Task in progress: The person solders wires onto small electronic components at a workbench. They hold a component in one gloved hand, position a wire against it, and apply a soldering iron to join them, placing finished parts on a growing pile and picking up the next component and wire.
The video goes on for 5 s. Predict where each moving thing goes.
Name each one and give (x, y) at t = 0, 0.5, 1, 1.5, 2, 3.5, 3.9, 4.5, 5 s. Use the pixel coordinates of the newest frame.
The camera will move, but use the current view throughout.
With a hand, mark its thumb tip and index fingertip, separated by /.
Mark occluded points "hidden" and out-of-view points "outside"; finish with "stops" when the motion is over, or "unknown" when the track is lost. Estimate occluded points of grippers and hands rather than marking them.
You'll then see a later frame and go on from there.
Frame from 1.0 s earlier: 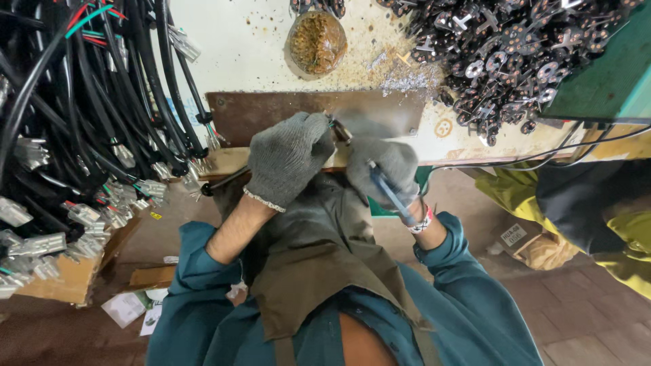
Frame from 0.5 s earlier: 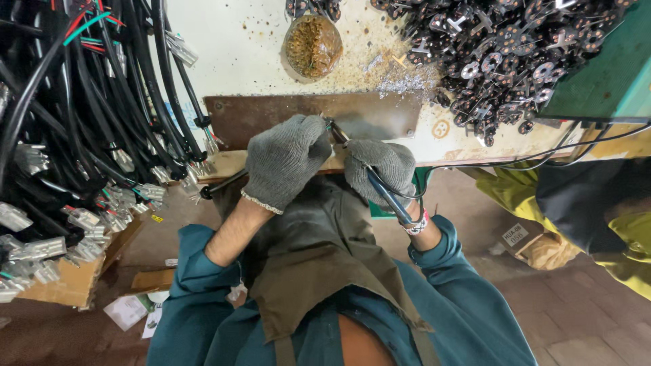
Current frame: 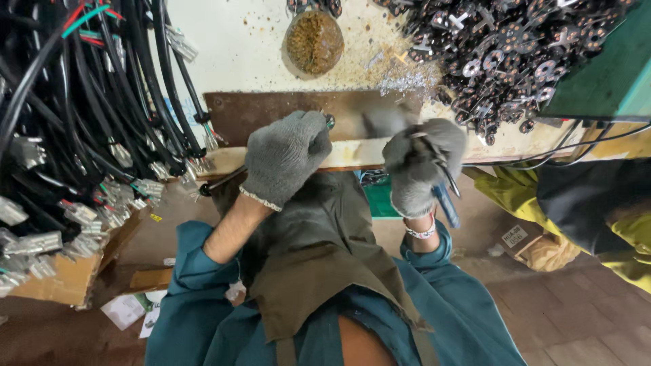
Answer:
blue-handled soldering iron: (435, 181) (337, 188) (372, 166) (381, 165) (382, 160) (357, 159) (356, 160) (362, 157) (370, 177)
black cable with red and green wires: (228, 178) (226, 178) (230, 181) (323, 145) (313, 142) (214, 179) (224, 184) (223, 182) (222, 178)
left hand: (326, 134)/(320, 131) (326, 129)/(317, 127) (326, 128)/(310, 132) (318, 148)/(316, 142) (323, 144)/(318, 138) (311, 153)/(311, 144) (315, 140)/(313, 131) (317, 136)/(313, 129) (315, 133)/(312, 127)
right hand: (410, 142)/(416, 129) (330, 177)/(328, 169) (332, 156)/(346, 149) (335, 162)/(358, 142) (344, 143)/(367, 128) (322, 145)/(343, 136) (320, 150)/(348, 136) (323, 146)/(349, 128) (348, 170)/(354, 158)

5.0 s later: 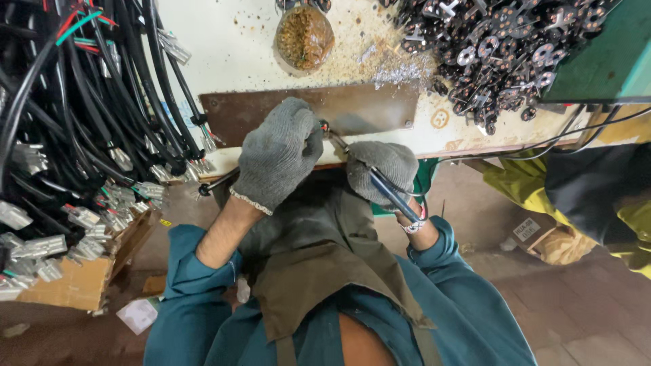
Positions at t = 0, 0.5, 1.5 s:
blue-handled soldering iron: (372, 173) (363, 180) (357, 186)
left hand: (314, 130)/(310, 125) (321, 140)/(315, 133) (319, 144)/(316, 136)
right hand: (350, 166)/(354, 154) (345, 163)/(347, 158) (345, 173)/(344, 162)

